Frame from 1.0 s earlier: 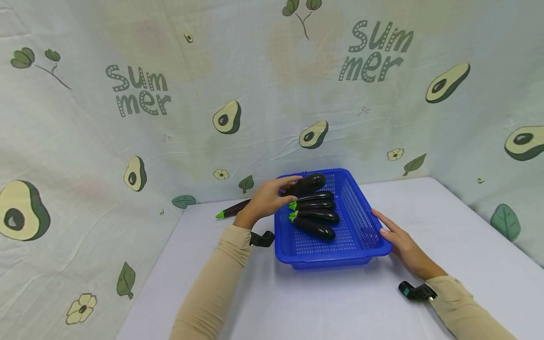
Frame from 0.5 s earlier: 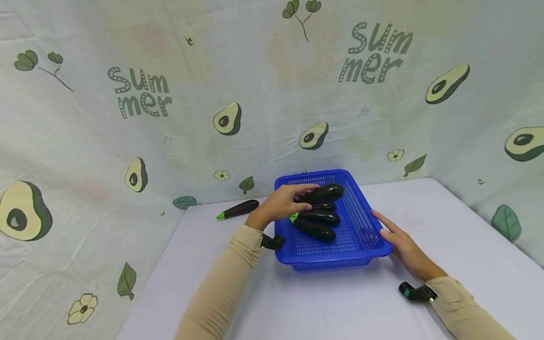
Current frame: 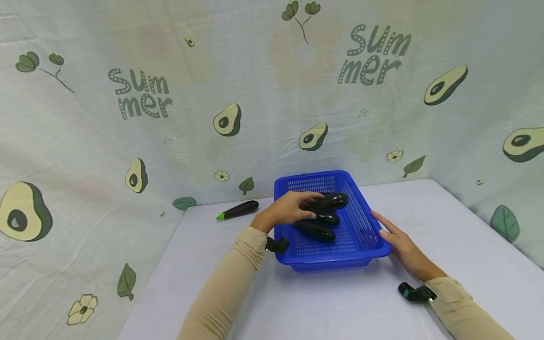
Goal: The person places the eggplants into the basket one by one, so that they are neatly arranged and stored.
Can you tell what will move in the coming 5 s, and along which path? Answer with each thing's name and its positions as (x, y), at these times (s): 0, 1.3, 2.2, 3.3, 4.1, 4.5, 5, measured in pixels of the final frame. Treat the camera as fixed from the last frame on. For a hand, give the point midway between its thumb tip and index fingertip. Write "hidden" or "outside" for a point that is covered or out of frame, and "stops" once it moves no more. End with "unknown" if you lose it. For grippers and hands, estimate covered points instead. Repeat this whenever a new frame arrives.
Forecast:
dark purple eggplant with green stem: (324, 203) (319, 234) (322, 232) (323, 238) stops
left hand: (323, 208) (318, 236) (319, 236) (317, 241) (299, 203) (272, 196) (247, 200)

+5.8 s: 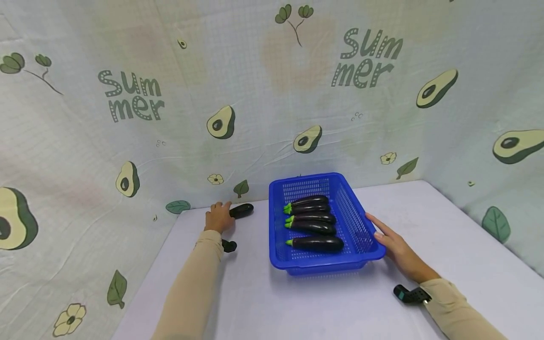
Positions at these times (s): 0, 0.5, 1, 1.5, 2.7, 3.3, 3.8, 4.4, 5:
dark purple eggplant with green stem: (235, 212) (235, 212) (234, 212) (235, 212) (247, 200) (271, 190) (292, 196) (310, 204) hidden
left hand: (230, 212) (230, 216) (229, 216) (232, 214) (247, 202) (273, 194) (296, 201) (317, 219) unknown

